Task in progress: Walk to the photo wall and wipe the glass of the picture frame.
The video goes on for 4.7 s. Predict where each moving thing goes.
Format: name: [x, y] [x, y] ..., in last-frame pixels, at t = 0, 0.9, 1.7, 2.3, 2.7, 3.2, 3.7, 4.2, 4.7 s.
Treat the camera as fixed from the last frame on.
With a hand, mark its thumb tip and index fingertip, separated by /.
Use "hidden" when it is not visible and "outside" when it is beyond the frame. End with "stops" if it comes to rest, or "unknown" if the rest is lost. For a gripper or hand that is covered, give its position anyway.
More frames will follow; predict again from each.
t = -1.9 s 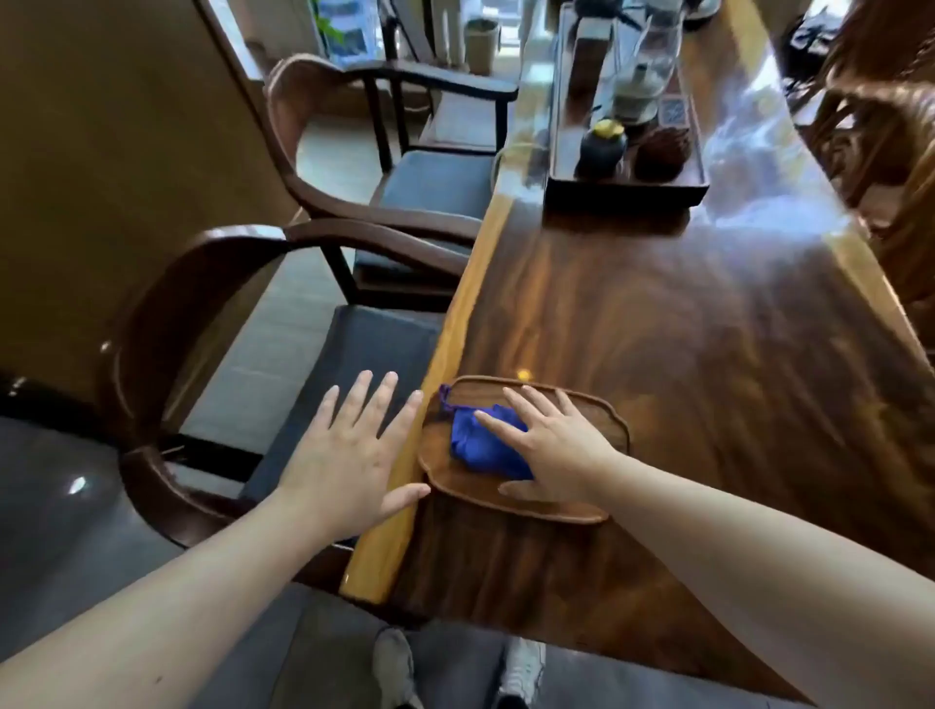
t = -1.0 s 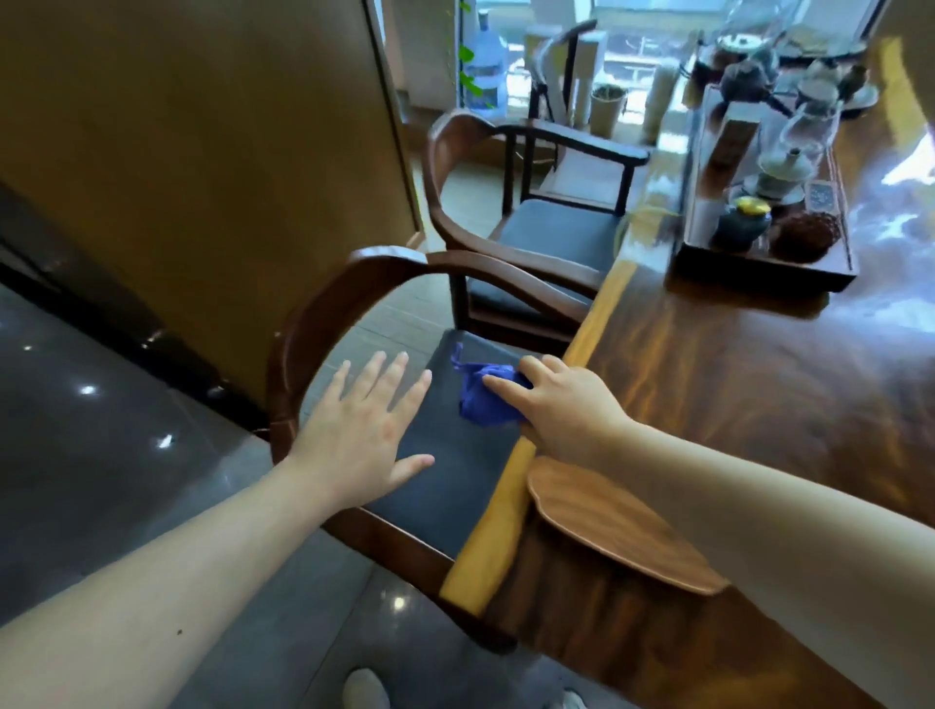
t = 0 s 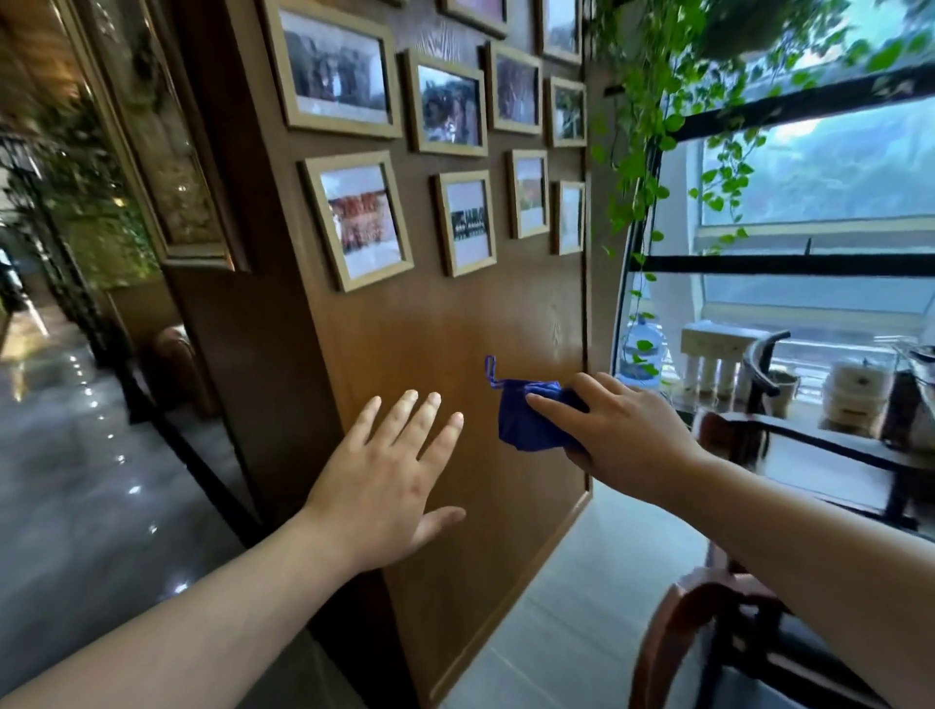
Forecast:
blue cloth: [538, 415] [536, 270] [612, 213] [589, 205] [574, 193] [580, 201] [569, 212] [569, 227] [573, 235]
left hand: [466, 509]/[448, 418] [498, 289]/[498, 244] [577, 211]/[575, 179] [572, 201]/[571, 175] [570, 202]/[572, 170] [559, 209]/[559, 183] stops
right hand: [566, 442]/[539, 392] [549, 291]/[540, 258] [620, 225]/[615, 204] [591, 213]/[590, 196] [573, 204]/[574, 187] [576, 212]/[578, 197] [569, 226]/[568, 208] [570, 239]/[568, 223] [575, 246]/[572, 232]

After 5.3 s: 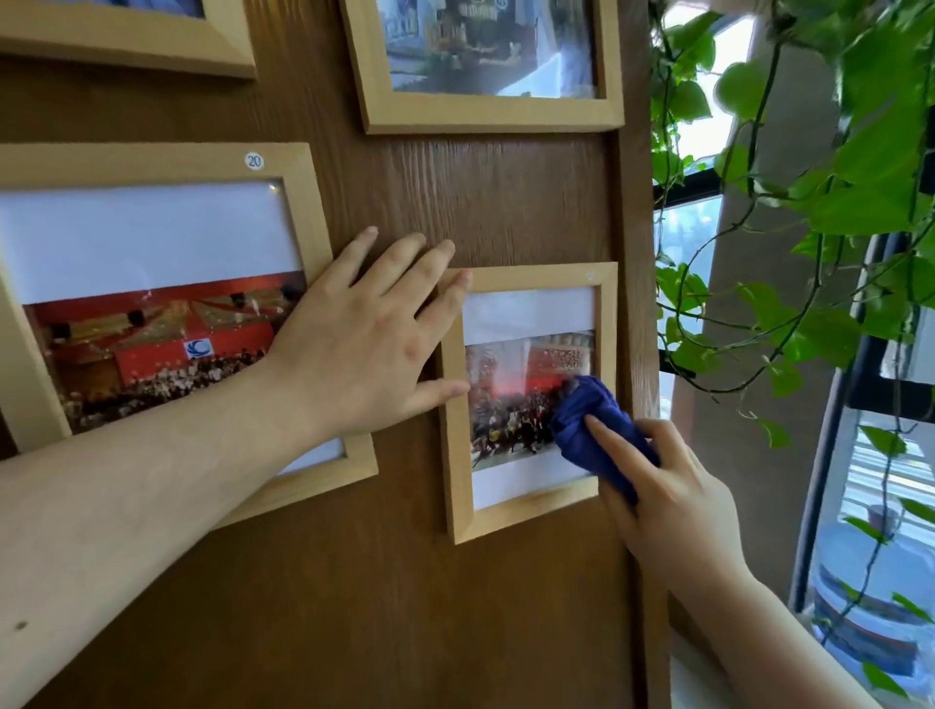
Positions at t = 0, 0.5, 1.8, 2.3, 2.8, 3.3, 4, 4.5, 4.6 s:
blue cloth: [599, 433] [351, 173] outside outside outside outside outside hidden hidden
left hand: [465, 377]/[451, 267] [168, 216]/[115, 57] outside outside outside outside unknown
right hand: [602, 480]/[594, 421] [377, 226]/[350, 149] outside outside outside outside outside unknown

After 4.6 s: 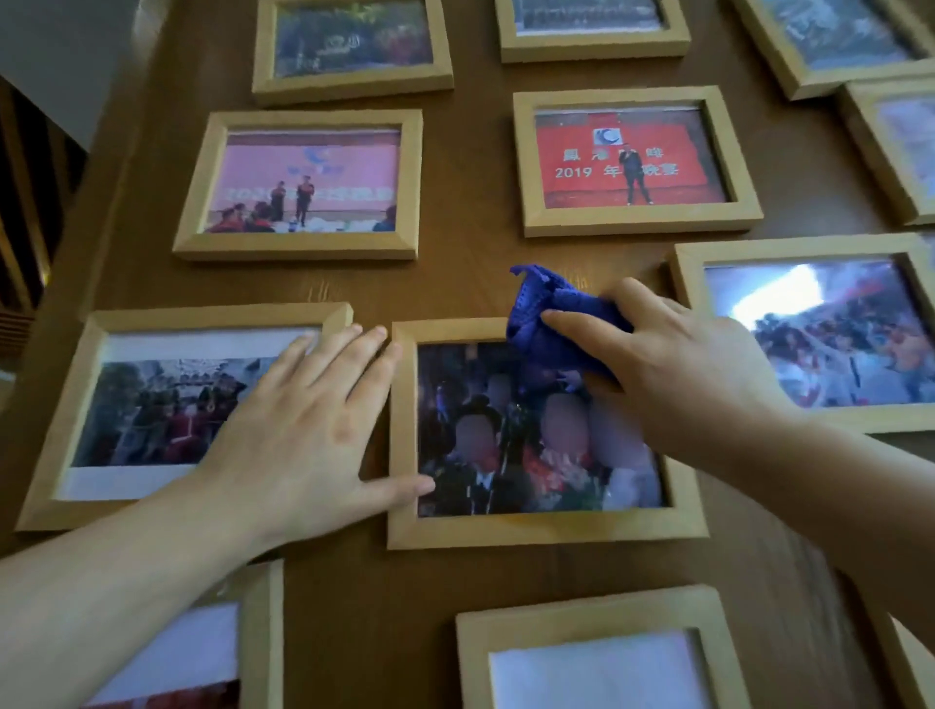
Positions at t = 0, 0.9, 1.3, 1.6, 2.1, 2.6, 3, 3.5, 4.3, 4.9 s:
blue cloth: [558, 325] [554, 367] [432, 435] [558, 429] [462, 475] [636, 461] [478, 410] [264, 385] [135, 363] [108, 408]
left hand: [435, 477]/[384, 352] [434, 533]/[397, 415] [436, 543]/[394, 414] [440, 540]/[392, 416] [440, 540]/[393, 417] [440, 538]/[391, 416] [399, 539]/[350, 419] [99, 527]/[82, 403] [80, 525]/[73, 406] [89, 530]/[81, 411]
right hand: [594, 382]/[569, 310] [575, 410]/[559, 351] [454, 501]/[432, 429] [603, 489]/[570, 423] [496, 524]/[467, 478] [684, 516]/[648, 472] [520, 466]/[494, 397] [282, 438]/[273, 373] [155, 401]/[144, 355] [126, 463]/[126, 418]

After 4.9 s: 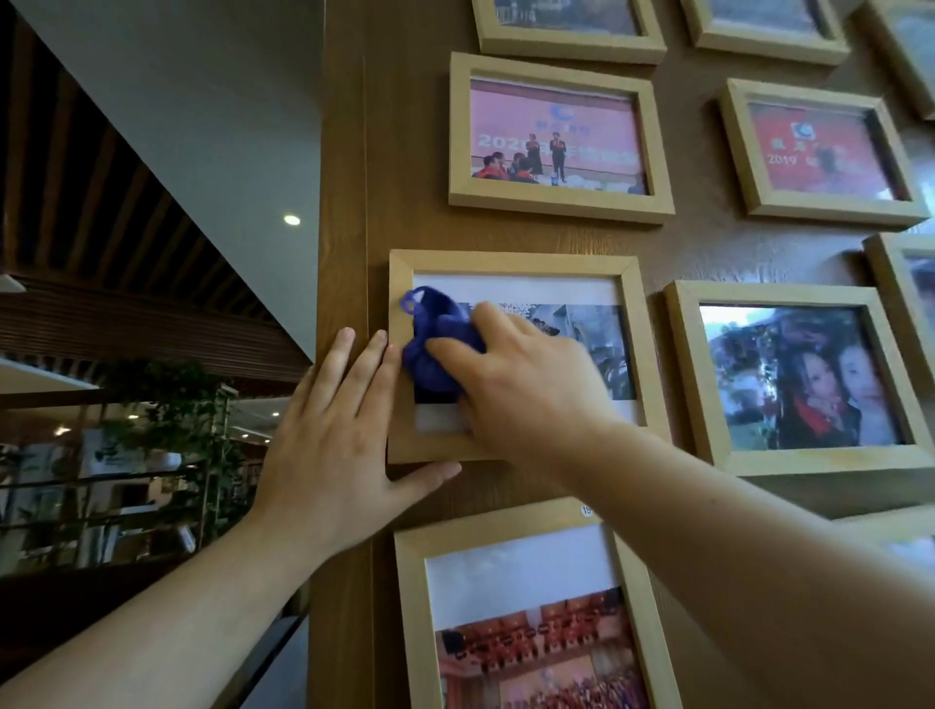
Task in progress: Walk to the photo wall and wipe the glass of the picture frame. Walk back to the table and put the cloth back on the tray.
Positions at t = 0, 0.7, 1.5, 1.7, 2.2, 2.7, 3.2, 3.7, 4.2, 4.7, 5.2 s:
blue cloth: [441, 344] [476, 382] [628, 379] [638, 383] [731, 564] hidden hidden hidden hidden hidden hidden
left hand: [458, 459]/[393, 346] [457, 454]/[392, 346] [461, 467]/[402, 354] [514, 506]/[470, 393] outside/[611, 537] unknown
right hand: [466, 397]/[456, 354] [494, 419]/[481, 382] [667, 419]/[636, 373] [690, 422]/[643, 364] [884, 642]/[742, 520] unknown

